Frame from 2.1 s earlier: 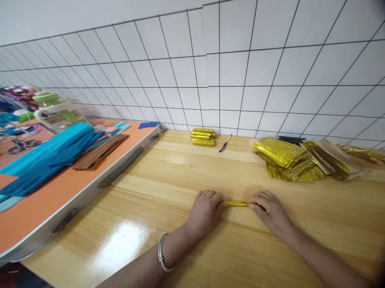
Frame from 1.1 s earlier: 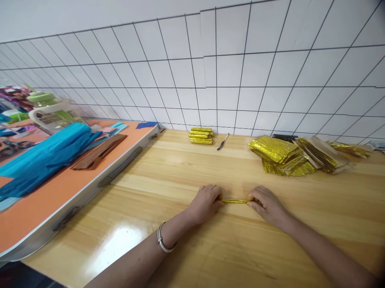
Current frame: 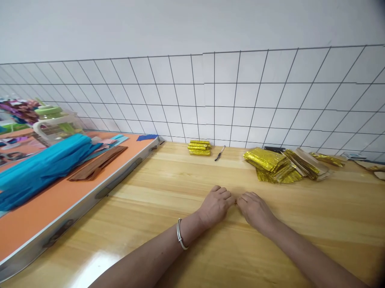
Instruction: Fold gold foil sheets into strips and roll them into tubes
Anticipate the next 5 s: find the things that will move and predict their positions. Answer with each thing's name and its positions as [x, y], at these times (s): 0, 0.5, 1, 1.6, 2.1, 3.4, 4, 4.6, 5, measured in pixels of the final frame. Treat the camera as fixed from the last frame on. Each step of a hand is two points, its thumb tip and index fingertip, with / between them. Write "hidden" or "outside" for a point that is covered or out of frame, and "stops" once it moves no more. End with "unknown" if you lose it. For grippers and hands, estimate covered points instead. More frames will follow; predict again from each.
gold foil strip: [236, 201] [230, 196] [228, 199] [225, 196] [226, 193] [228, 191] [227, 189] [227, 191] [226, 196]
left hand: [229, 205]/[230, 206] [223, 200]/[228, 198] [215, 200]/[231, 199] [214, 194]/[217, 196] [209, 192]/[216, 193] [216, 188]/[217, 191] [215, 185]/[213, 189] [213, 186]/[210, 190] [219, 196]/[218, 195]
right hand: [242, 204]/[240, 209] [236, 197]/[234, 203] [235, 201]/[235, 208] [233, 200]/[237, 206] [235, 196]/[236, 202] [240, 194]/[250, 201] [240, 194]/[246, 201] [240, 195]/[246, 202] [237, 199]/[242, 204]

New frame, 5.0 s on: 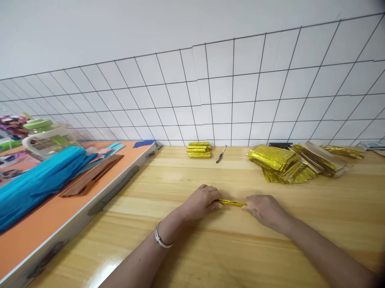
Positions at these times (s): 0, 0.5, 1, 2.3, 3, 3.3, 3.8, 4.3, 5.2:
gold foil strip: [232, 203] [235, 209] [234, 206] [236, 196] [238, 206] [236, 206] [234, 201] [232, 197] [234, 203]
left hand: [223, 204]/[222, 202] [230, 209]/[228, 210] [218, 205]/[224, 209] [218, 199]/[223, 200] [225, 208]/[231, 208] [224, 207]/[230, 207] [214, 200]/[224, 200] [212, 195]/[220, 198] [226, 205]/[231, 204]
right hand: [244, 206]/[251, 211] [241, 211]/[249, 217] [245, 208]/[253, 214] [250, 199]/[252, 198] [242, 207]/[247, 214] [243, 208]/[248, 214] [247, 202]/[248, 206] [249, 202]/[246, 204] [244, 206]/[241, 208]

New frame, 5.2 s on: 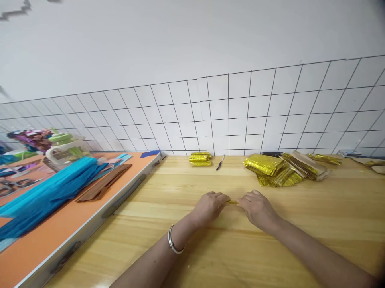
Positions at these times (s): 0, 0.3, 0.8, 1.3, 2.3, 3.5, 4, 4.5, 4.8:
gold foil strip: [232, 202] [231, 199] [232, 195] [237, 195] [236, 191] [234, 201] [235, 202] stops
left hand: [225, 204]/[229, 203] [221, 198]/[222, 200] [219, 196]/[215, 200] [223, 197]/[214, 207] [229, 202]/[223, 212] [232, 198]/[229, 204] [232, 197]/[230, 205] [235, 206]/[236, 206] [235, 204]/[238, 206]
right hand: [240, 204]/[238, 207] [243, 201]/[240, 203] [245, 197]/[250, 201] [251, 189]/[260, 199] [248, 187]/[246, 193] [235, 201]/[234, 199] [238, 203]/[237, 190] [241, 208]/[238, 192] [240, 206]/[238, 191]

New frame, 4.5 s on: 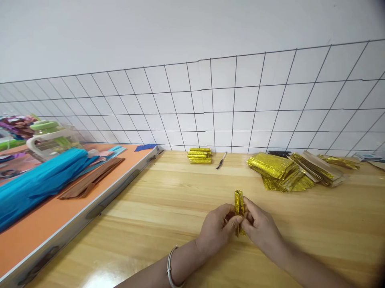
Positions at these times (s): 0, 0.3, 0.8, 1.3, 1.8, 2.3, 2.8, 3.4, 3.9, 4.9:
gold foil strip: [239, 213] [239, 212] [238, 212] [237, 211] [236, 211] [235, 211] [234, 211] [233, 212] [233, 214] [230, 199]
left hand: [239, 216]/[239, 215] [238, 215]/[242, 215] [238, 213]/[243, 216] [236, 211]/[241, 218] [236, 212]/[239, 218] [234, 213]/[236, 218] [234, 210]/[236, 213] [233, 210]/[227, 197] [228, 202]/[224, 201] [220, 192]/[219, 186]
right hand: [245, 217]/[241, 197] [243, 215]/[241, 197] [247, 211]/[242, 196] [246, 212]/[241, 198] [244, 215]/[238, 200] [244, 215]/[238, 200] [242, 217]/[236, 202] [241, 218]/[234, 204] [242, 219]/[233, 208] [252, 203]/[251, 188]

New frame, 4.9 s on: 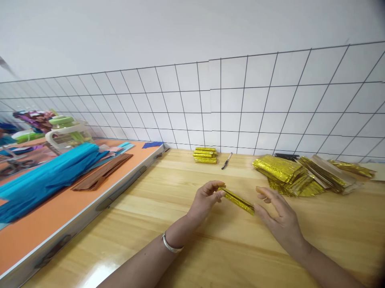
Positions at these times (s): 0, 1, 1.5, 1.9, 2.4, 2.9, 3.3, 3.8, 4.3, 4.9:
left hand: [226, 193]/[225, 186] [229, 198]/[229, 193] [232, 199]/[231, 196] [232, 200]/[232, 196] [231, 199]/[230, 196] [231, 200]/[230, 196] [232, 200]/[230, 196] [233, 202]/[232, 197] stops
right hand: [258, 205]/[258, 190] [261, 199]/[260, 201] [260, 202]/[258, 207] [258, 202]/[255, 205] [256, 206]/[252, 204] [255, 207]/[251, 204] [256, 204]/[254, 209] [256, 203]/[253, 207] [256, 203]/[255, 207] [256, 209]/[258, 210]

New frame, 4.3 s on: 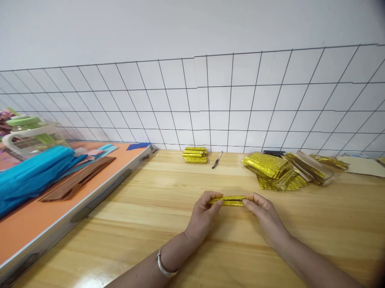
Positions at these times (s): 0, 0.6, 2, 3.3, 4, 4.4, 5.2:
gold foil strip: [229, 201] [230, 204] [226, 197] [225, 199] [227, 200] [228, 200] [237, 214]
left hand: [222, 201]/[223, 197] [221, 200]/[221, 198] [220, 198]/[219, 196] [222, 202]/[218, 198] [221, 202]/[218, 200] [222, 203]/[220, 201] [233, 221]/[237, 211]
right hand: [244, 200]/[244, 204] [245, 206]/[247, 207] [243, 199]/[243, 202] [242, 200]/[242, 202] [243, 205]/[243, 196] [243, 205]/[243, 199] [235, 220]/[233, 210]

